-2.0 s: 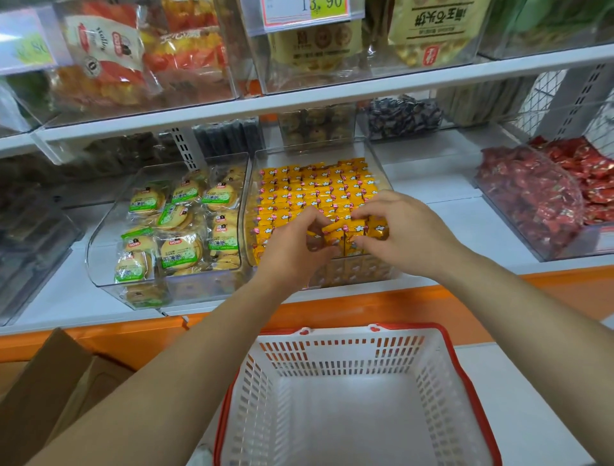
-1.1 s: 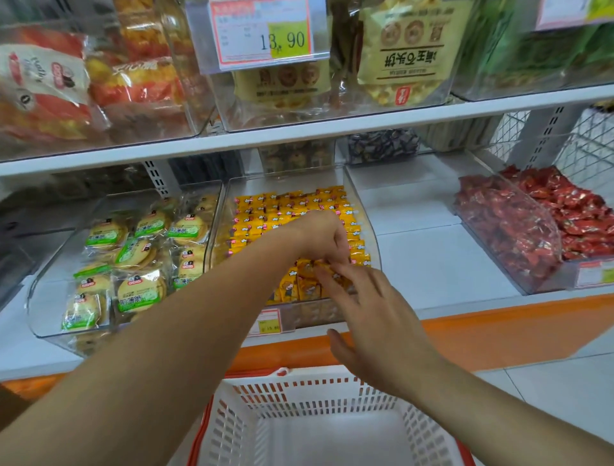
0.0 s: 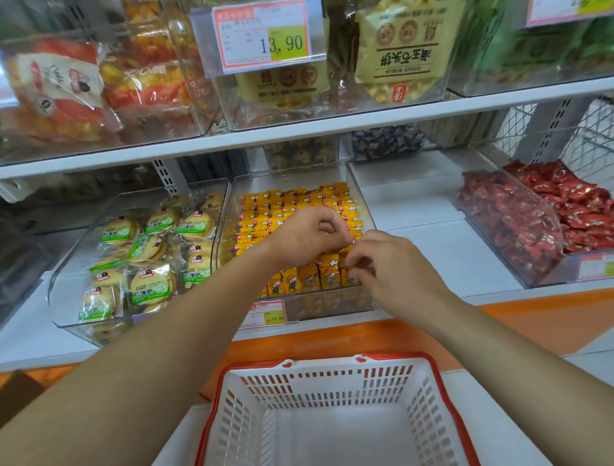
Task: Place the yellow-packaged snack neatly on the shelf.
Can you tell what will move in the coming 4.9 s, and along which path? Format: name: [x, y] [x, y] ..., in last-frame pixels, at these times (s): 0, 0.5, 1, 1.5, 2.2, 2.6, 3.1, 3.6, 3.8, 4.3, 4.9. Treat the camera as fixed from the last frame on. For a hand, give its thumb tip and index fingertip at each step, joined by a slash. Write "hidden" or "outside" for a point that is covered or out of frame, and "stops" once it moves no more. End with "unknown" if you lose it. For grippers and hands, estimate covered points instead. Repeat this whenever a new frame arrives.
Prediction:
yellow snack packet: [330, 271] [330, 271] [330, 271] [330, 271] [330, 271] [330, 271] [330, 271] [330, 271] [330, 271] [303, 274] [307, 274]
left hand: [350, 239]/[347, 241] [343, 239]/[343, 263] [321, 255]/[329, 255] [326, 244]/[327, 246] [328, 246]/[328, 259] [301, 262]/[306, 262] [304, 255]/[309, 259] [306, 238]/[307, 241] [312, 249]/[312, 248] [317, 266]/[314, 248] [310, 263]/[311, 248]
right hand: [350, 271]/[345, 264] [345, 263]/[340, 253] [331, 284]/[323, 256] [331, 273]/[325, 257] [324, 270]/[325, 255] [312, 276]/[304, 256] [313, 277]/[306, 259] [311, 274]/[306, 256] [310, 276]/[305, 258] [328, 267]/[325, 251] [326, 262]/[320, 244]

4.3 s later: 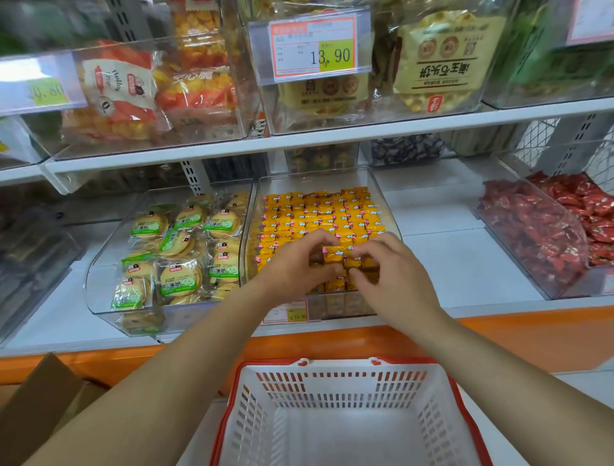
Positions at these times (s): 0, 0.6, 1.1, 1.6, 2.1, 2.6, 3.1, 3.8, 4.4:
left hand: [340, 267]/[338, 249] [334, 264]/[335, 250] [327, 256]/[336, 253] [322, 246]/[334, 252] [331, 246]/[331, 249] [331, 240]/[331, 245] [331, 273]/[336, 248] [300, 402]/[303, 388] outside
right hand: [352, 269]/[350, 253] [350, 263]/[344, 246] [333, 246]/[325, 236] [340, 281]/[333, 258] [340, 283]/[333, 255] [330, 276]/[329, 250] [339, 291]/[349, 250] [339, 396]/[342, 375] outside

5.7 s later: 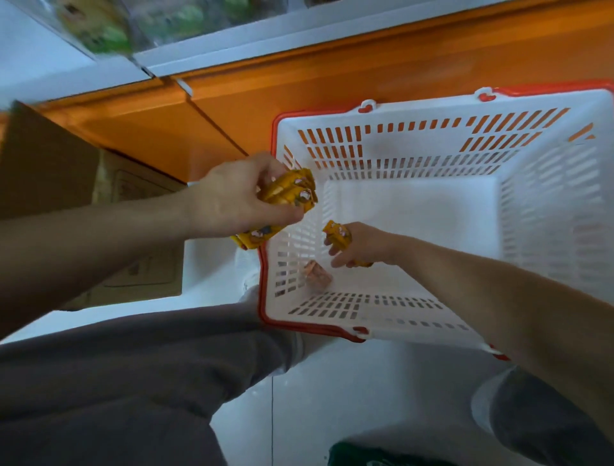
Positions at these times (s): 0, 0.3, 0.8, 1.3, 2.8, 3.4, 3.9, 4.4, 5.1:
yellow snack packet: [339, 237] [314, 250] hidden hidden hidden hidden hidden hidden hidden
yellow snack packet: [285, 204] [246, 219] [267, 136] hidden hidden hidden hidden hidden hidden
yellow snack packet: [277, 189] [241, 202] [242, 87] hidden hidden hidden hidden hidden hidden
pink snack packet: [317, 276] [317, 278] [358, 162] hidden hidden outside hidden outside outside
left hand: [305, 209]/[290, 180] [270, 218]/[252, 198] [343, 123]/[292, 99] unknown
right hand: [331, 266]/[329, 252] [309, 276]/[315, 268] [362, 78]/[356, 102] unknown

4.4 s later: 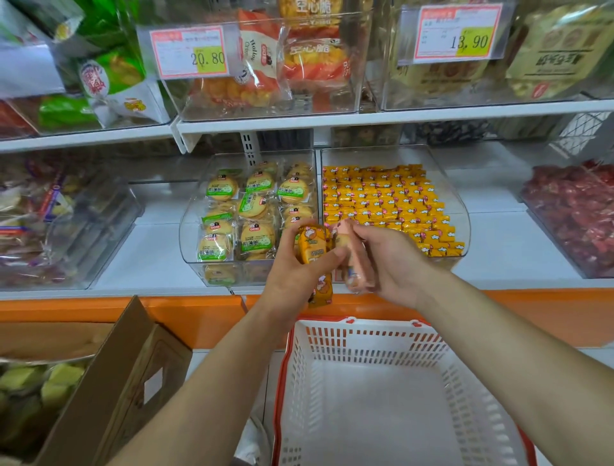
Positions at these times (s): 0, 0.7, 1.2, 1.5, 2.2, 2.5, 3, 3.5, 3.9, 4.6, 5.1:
yellow snack packet: [316, 259] [281, 254] [283, 253] [283, 254] [299, 254] [321, 260] [354, 239] [379, 223] [356, 236] hidden hidden
yellow snack packet: [303, 250] [269, 246] [270, 245] [270, 245] [285, 245] [309, 255] [311, 245] [304, 248] [300, 246] [355, 234] [376, 220]
pink snack packet: [353, 257] [369, 226] [344, 237] [342, 232] [333, 239] [333, 240] stops
left hand: [343, 253]/[322, 221] [306, 245]/[281, 219] [309, 247]/[283, 219] [309, 249]/[283, 220] [325, 244]/[300, 220] [352, 266]/[328, 227] [337, 247]/[317, 216] [310, 240]/[299, 212] [309, 234]/[299, 226] [359, 251]/[351, 219] [351, 213]/[347, 198]
right hand: [348, 224]/[329, 230] [350, 195]/[349, 188] [331, 251]/[336, 223] [335, 251]/[336, 218] [333, 231]/[330, 212] [318, 246]/[323, 238] [370, 243]/[372, 238] [371, 230]/[381, 196] [350, 248]/[352, 218] [356, 216]/[354, 195] [371, 228]/[380, 182]

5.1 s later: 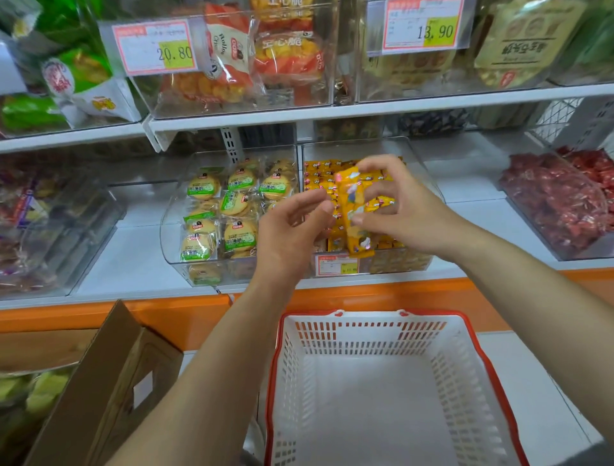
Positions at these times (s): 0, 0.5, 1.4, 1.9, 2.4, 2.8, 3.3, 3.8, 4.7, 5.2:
yellow snack packet: [354, 212] [360, 205] [352, 234] hidden hidden hidden hidden hidden hidden hidden
left hand: [330, 207]/[325, 192] [329, 242]/[330, 219] [328, 233]/[330, 220] [353, 197]/[349, 208] [364, 224]/[366, 222] [366, 213]/[367, 213] [371, 221]/[374, 217] [364, 212]/[364, 210] [347, 222]/[353, 221] [348, 211]/[353, 209]
right hand: [350, 220]/[355, 175] [356, 212]/[371, 179] [348, 239]/[348, 217] [358, 280]/[361, 225] [365, 277]/[370, 225] [379, 235]/[370, 222] [371, 244]/[367, 246] [365, 247]/[367, 214] [356, 239]/[348, 223] [359, 240]/[355, 225]

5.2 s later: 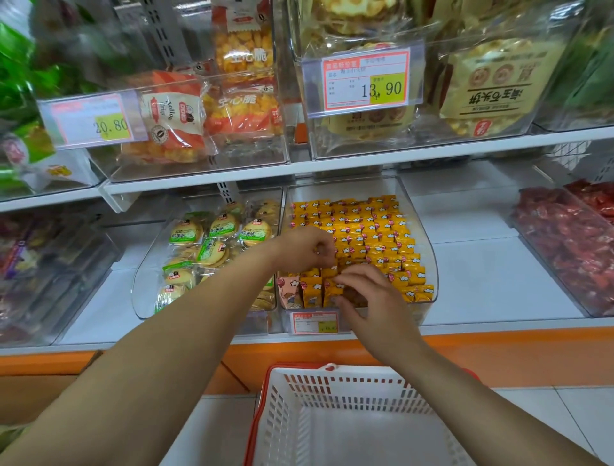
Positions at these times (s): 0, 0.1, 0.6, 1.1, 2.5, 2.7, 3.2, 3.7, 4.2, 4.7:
left hand: [330, 260]/[332, 260] [329, 256]/[330, 254] [329, 272]/[330, 270] [328, 269]/[327, 270] [309, 261]/[309, 261] [310, 269]/[311, 268] [306, 261]/[307, 264] [297, 273]/[292, 274] [297, 261]/[296, 267] [292, 271]/[292, 272]
right hand: [336, 297]/[332, 279] [332, 296]/[330, 279] [327, 302]/[329, 299] [327, 303]/[329, 284] [317, 318]/[310, 288] [308, 330]/[311, 307] [289, 334]/[288, 282] [303, 335]/[296, 285] [302, 327]/[292, 282] [299, 322]/[292, 293]

